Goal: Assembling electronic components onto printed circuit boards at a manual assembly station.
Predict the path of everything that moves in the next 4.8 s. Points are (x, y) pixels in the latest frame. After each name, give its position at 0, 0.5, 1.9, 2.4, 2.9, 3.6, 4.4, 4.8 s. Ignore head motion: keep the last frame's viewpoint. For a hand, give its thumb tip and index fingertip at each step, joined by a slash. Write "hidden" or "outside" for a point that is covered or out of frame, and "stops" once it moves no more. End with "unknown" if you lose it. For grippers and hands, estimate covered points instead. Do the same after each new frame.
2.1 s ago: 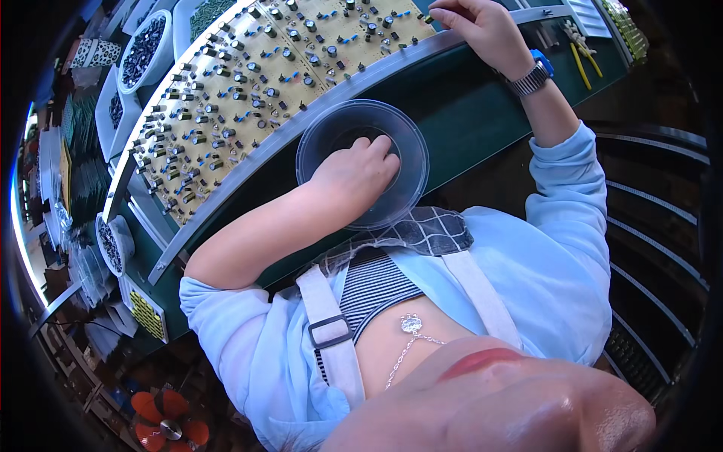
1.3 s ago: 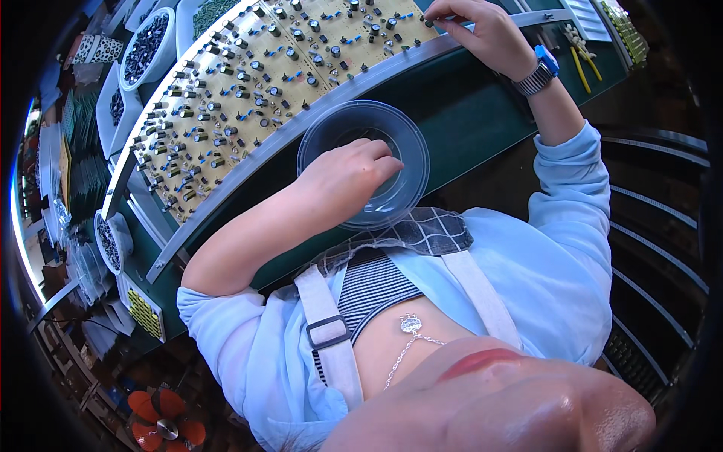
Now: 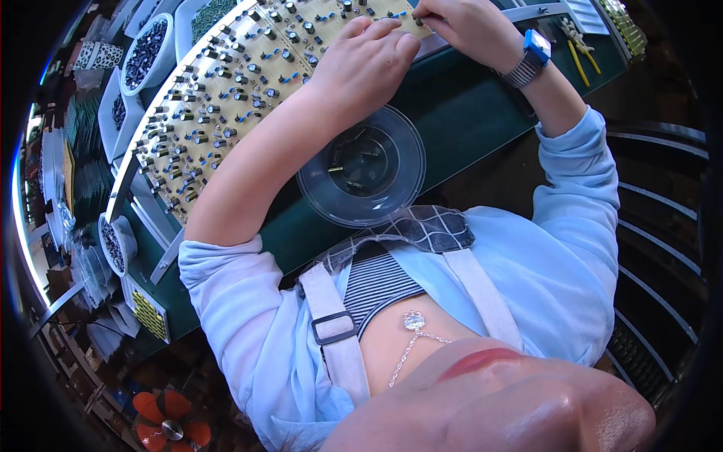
small green capacitor: (391, 29) (376, 15) hidden hidden hidden hidden hidden hidden
small green capacitor: hidden hidden hidden hidden hidden (323, 15) (347, 15) (352, 39)
left hand: (404, 53)/(411, 43) (370, 29)/(379, 12) (371, 49)/(353, 46) (379, 165)/(385, 147) (361, 168)/(369, 155) (306, 12)/(311, 19) (317, 35)/(330, 9) (327, 63)/(338, 38)
right hand: (426, 24)/(420, 16) (423, 27)/(416, 10) (383, 142)/(357, 130) outside outside (374, 90)/(359, 77) (401, 27)/(375, 16) (388, 39)/(358, 28)

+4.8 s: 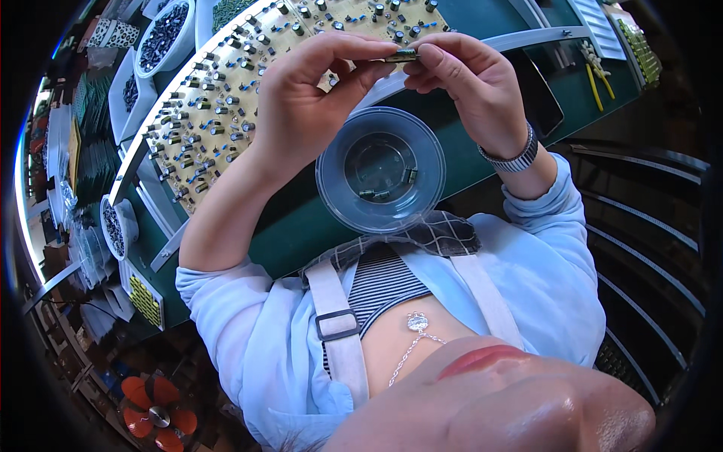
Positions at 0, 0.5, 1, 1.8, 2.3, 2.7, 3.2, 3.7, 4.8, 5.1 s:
small green capacitor: (401, 54) (394, 48) (379, 20) hidden hidden hidden hidden hidden hidden hidden
small green capacitor: hidden hidden hidden hidden hidden hidden hidden (379, 47) outside outside
left hand: (372, 74)/(388, 51) (364, 63)/(377, 42) (369, 21)/(375, 12) (380, 23)/(384, 9) (400, 185)/(414, 169) (387, 181)/(396, 169) (399, 184)/(395, 176) (366, 67)/(380, 47) outside outside
right hand: (436, 61)/(406, 43) (430, 56)/(402, 43) (388, 193)/(364, 184) (396, 192)/(383, 185) outside outside outside outside (393, 77)/(381, 54) (404, 9)/(409, 1)

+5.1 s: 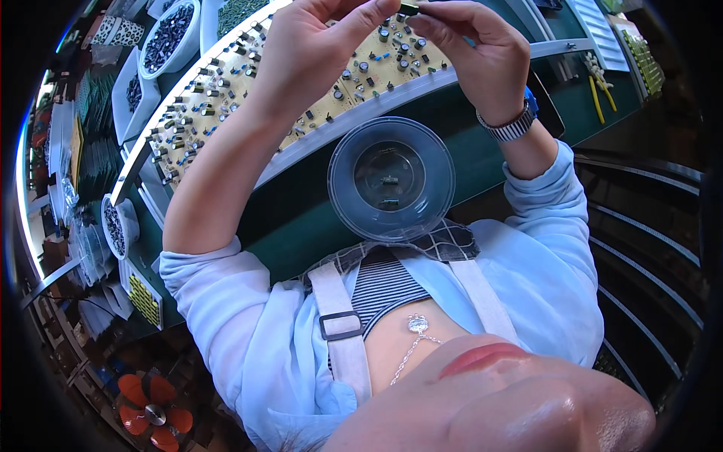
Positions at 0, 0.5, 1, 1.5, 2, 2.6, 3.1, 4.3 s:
small green capacitor: (390, 181) (390, 181) (390, 181) (390, 181) (390, 181) (390, 181) hidden outside
left hand: (381, 9)/(385, 14) (383, 17)/(385, 23) (356, 15)/(347, 13) (358, 6)/(344, 5) (363, 7)/(347, 6) (365, 10)/(350, 1) (381, 195)/(393, 181) outside
right hand: (411, 27)/(416, 19) (416, 33)/(418, 19) (394, 172)/(380, 164) (395, 171)/(383, 162) (396, 171)/(385, 162) (400, 79)/(392, 66) outside (386, 114)/(377, 104)

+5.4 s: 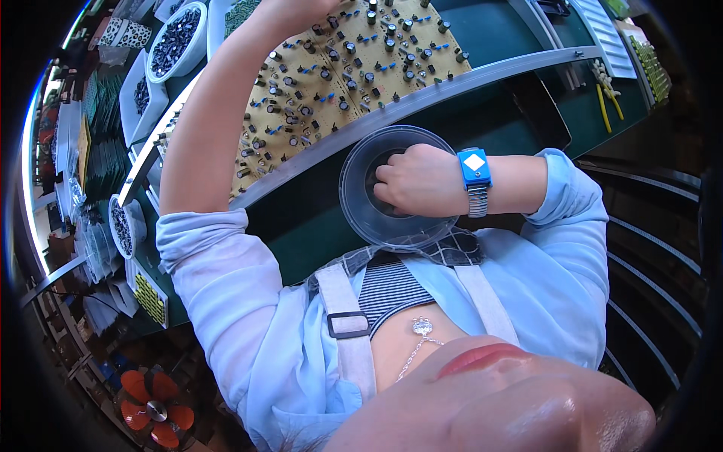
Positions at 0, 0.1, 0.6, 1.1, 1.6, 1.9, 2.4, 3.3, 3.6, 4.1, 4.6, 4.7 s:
clear plastic bowl: (401, 186) (401, 186) (401, 186) (397, 197) (326, 243) (234, 301) (176, 318) (164, 287) stops
white tray of yellow transformers: (149, 297) (149, 297) (149, 297) (149, 297) (149, 297) (149, 297) (149, 297) (155, 308) (156, 296) (180, 324) (187, 332) (190, 338)
left hand: outside outside outside (331, 31)/(338, 22) (300, 341)/(301, 334) (231, 379)/(229, 381) (187, 357)/(185, 356) (160, 347)/(161, 349) (162, 342)/(165, 340) (176, 365)/(182, 359) (186, 371)/(187, 359) (188, 372)/(189, 360)
right hand: (400, 208)/(393, 188) (400, 208)/(393, 188) (401, 210)/(395, 188) (443, 261)/(423, 245) (367, 293)/(354, 298) (266, 366)/(239, 378) (226, 362)/(209, 367) (165, 368)/(169, 357) (156, 344)/(160, 324) (178, 355)/(185, 343) (190, 368)/(189, 349) (191, 372)/(190, 350)

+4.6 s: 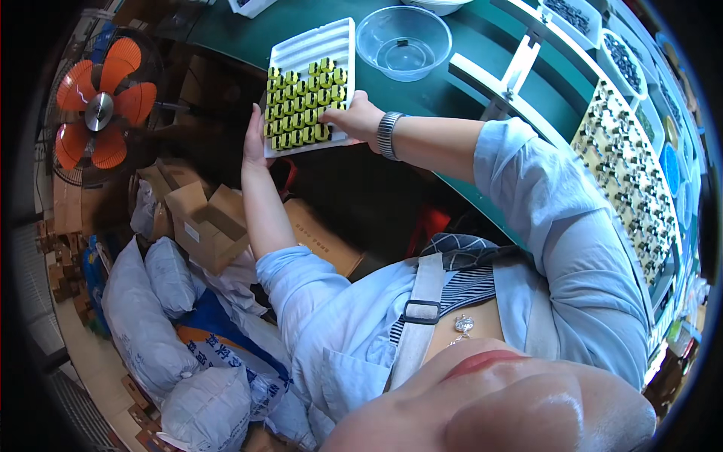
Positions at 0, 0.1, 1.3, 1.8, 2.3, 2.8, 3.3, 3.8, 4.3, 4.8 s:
white tray of yellow transformers: (310, 88) (303, 95) (574, 304) (566, 244) (570, 233) (571, 228) stops
yellow and black transformer: hidden hidden (617, 311) (605, 257) (612, 232) (621, 225) (621, 225) (617, 223) (636, 217) hidden
yellow and black transformer: hidden hidden (590, 272) (579, 218) (581, 202) (583, 199) stops
yellow and black transformer: hidden hidden (589, 251) (579, 197) (580, 177) (582, 172) stops
left hand: (256, 109)/(280, 104) (254, 114)/(275, 107) (596, 327)/(589, 309) (586, 281)/(580, 259) (591, 240)/(600, 213) (645, 184)/(646, 181) (643, 172)/(644, 171) (643, 119)/(649, 122) (647, 163)/(653, 161) (596, 189)/(611, 184)
right hand: (316, 117)/(345, 104) (315, 122)/(348, 106) (608, 368)/(607, 344) (593, 304)/(591, 286) (602, 287)/(611, 261) (626, 236)/(629, 222) (624, 233)/(627, 220) (619, 231)/(620, 218) (637, 228)/(639, 212) (651, 133)/(652, 125)

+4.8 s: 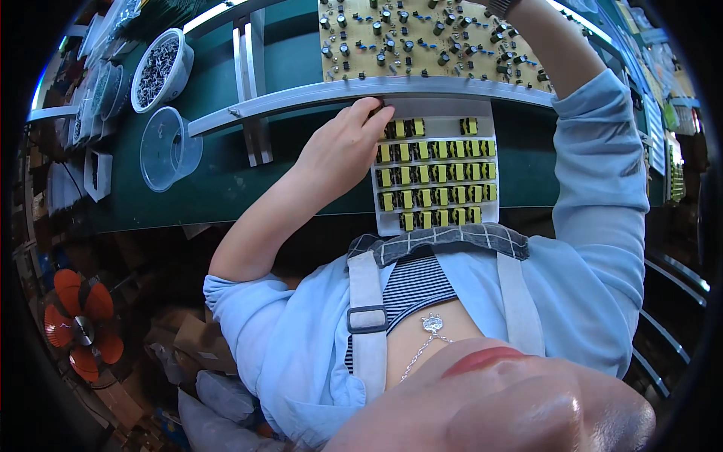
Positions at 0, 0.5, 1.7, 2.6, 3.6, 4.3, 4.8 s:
white tray of yellow transformers: (433, 165) (432, 164) (448, 176) stops
yellow and black transformer: (417, 127) (416, 128) (433, 148) (479, 123) (453, 137) hidden hidden
yellow and black transformer: (379, 109) (377, 110) (399, 130) (446, 101) hidden (402, 126) (364, 31)
left hand: (372, 136)/(389, 108) (374, 146)/(385, 130) (391, 138)/(401, 121) outside (416, 125)/(434, 113) (390, 135)/(408, 121) (364, 46)/(379, 16)
right hand: outside outside outside (451, 22)/outside (456, 142)/(441, 123) (424, 7)/outside (418, 7)/outside

